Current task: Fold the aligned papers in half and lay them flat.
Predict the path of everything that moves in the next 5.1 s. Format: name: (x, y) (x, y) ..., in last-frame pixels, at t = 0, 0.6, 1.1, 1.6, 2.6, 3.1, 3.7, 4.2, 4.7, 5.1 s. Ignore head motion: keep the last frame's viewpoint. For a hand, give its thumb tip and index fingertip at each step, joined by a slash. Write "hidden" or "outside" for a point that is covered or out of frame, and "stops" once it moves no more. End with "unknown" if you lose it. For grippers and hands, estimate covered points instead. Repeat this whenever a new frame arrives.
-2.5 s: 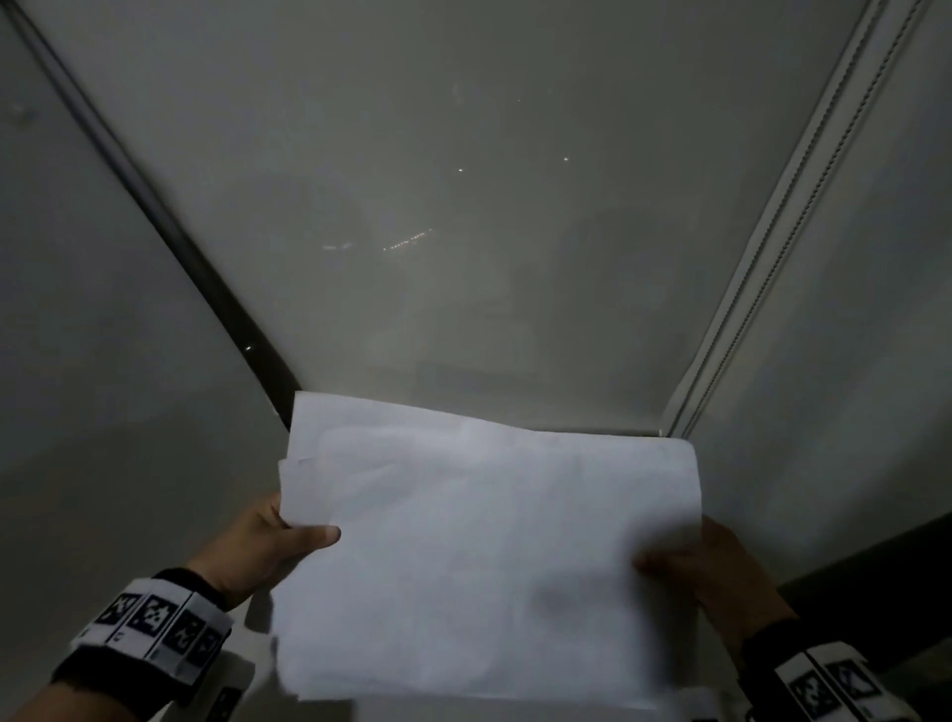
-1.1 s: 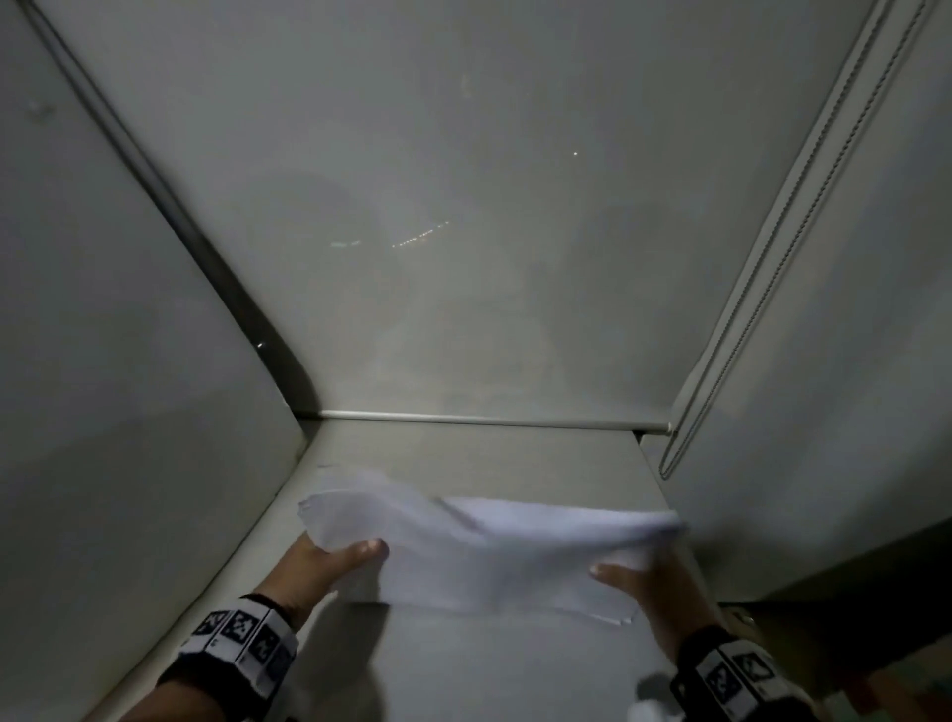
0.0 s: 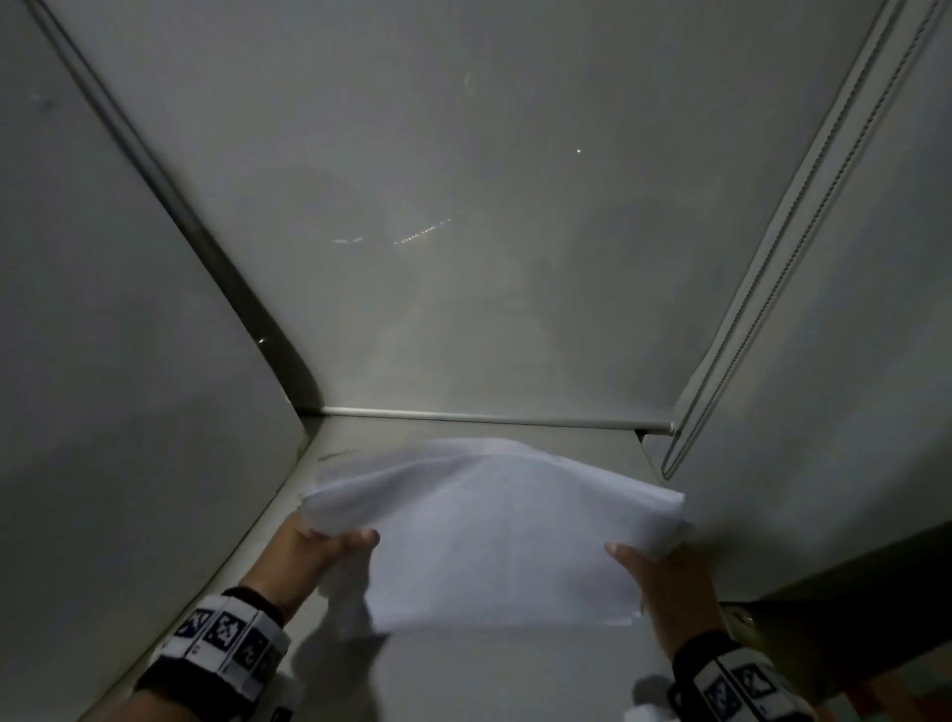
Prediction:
stack of white papers: (498, 543) (503, 540) (489, 619) (483, 531) (494, 543) (487, 522) (541, 480) (500, 528) (496, 521) (498, 529)
left hand: (381, 542)/(375, 507) (382, 535)/(388, 502) (394, 577)/(428, 559) (320, 444)/(381, 457) (377, 563)/(384, 504) (384, 520)/(381, 488) (406, 577)/(420, 491) (449, 544)/(441, 510) (417, 516)/(418, 463) (401, 425)/(417, 399)
right hand: (606, 551)/(616, 557) (619, 512)/(636, 525) (643, 537)/(641, 541) (616, 534)/(608, 479) (601, 561)/(608, 541) (636, 483)/(664, 438) (611, 489)/(616, 468) (556, 538)/(560, 518) (565, 511)/(580, 477) (602, 431)/(584, 417)

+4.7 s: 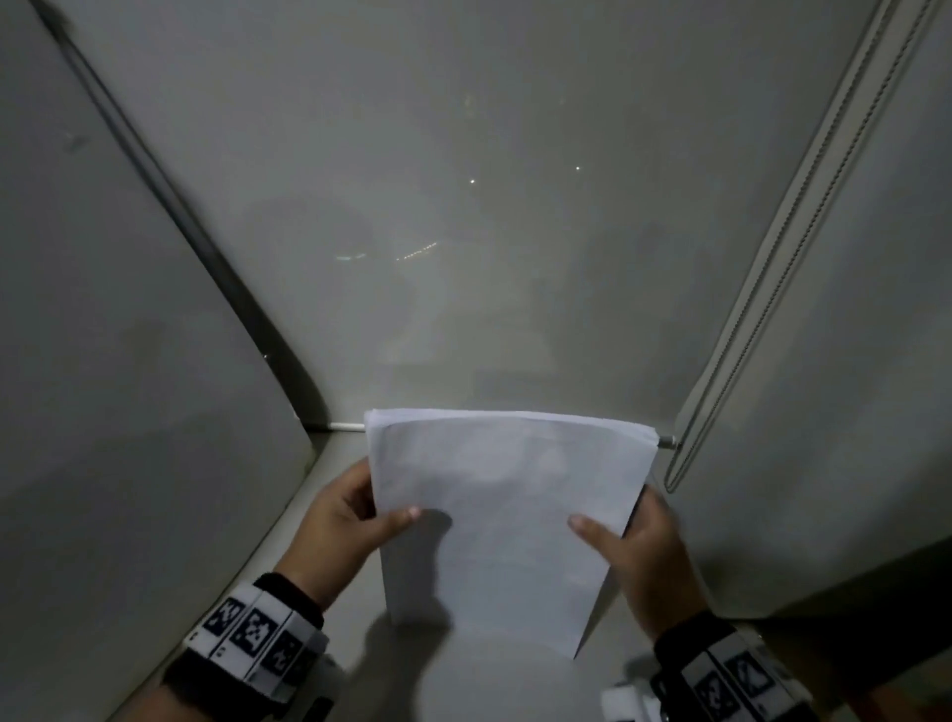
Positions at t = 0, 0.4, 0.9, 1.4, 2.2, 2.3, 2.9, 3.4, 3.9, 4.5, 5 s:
stack of white papers: (501, 533) (504, 540) (504, 541) (501, 532) (505, 530) (503, 531) (505, 526) (512, 532) (509, 534) (517, 537) (540, 532)
left hand: (426, 528)/(426, 477) (412, 440)/(427, 415) (434, 434)/(448, 418) (449, 548)/(442, 500) (458, 566)/(446, 524) (460, 572)/(446, 525) (450, 566)/(450, 534) (445, 637)/(453, 597) (457, 614)/(454, 591) (468, 590)/(466, 591) (488, 590)/(471, 579)
right hand: (568, 523)/(582, 490) (602, 445)/(584, 432) (601, 445)/(588, 427) (545, 545)/(559, 526) (545, 554)/(567, 533) (542, 555)/(564, 530) (542, 567)/(561, 551) (551, 584)/(557, 566) (568, 553)/(598, 487) (586, 614)/(586, 546) (608, 593)/(615, 539)

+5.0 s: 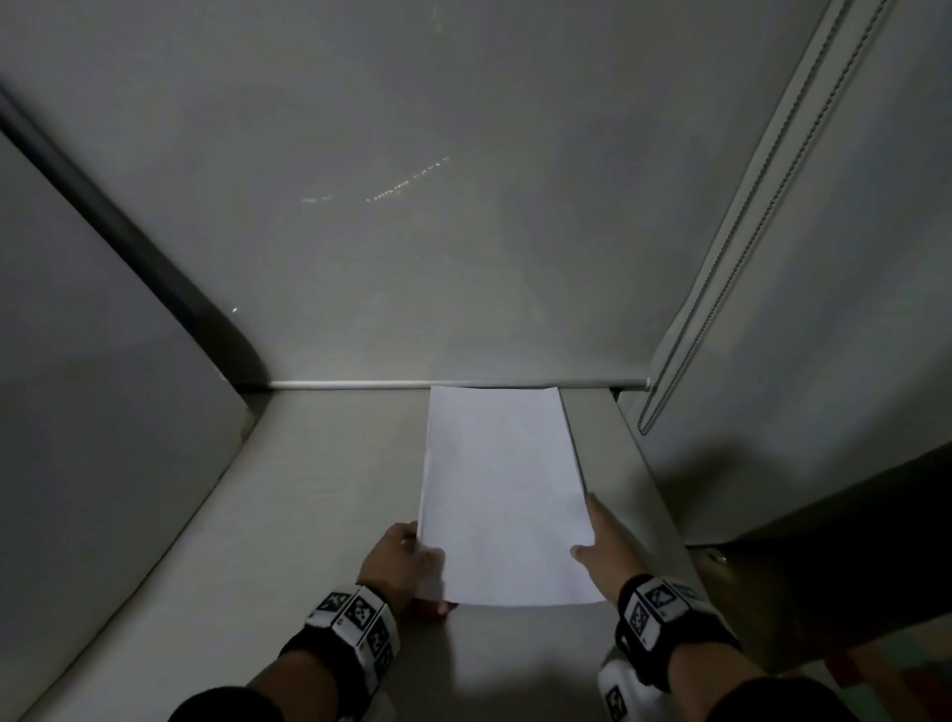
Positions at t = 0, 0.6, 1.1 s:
left hand: (446, 557)/(430, 545) (408, 554)/(411, 541) (402, 545)/(416, 527)
right hand: (576, 551)/(585, 493) (591, 533)/(591, 525) (598, 551)/(591, 522)

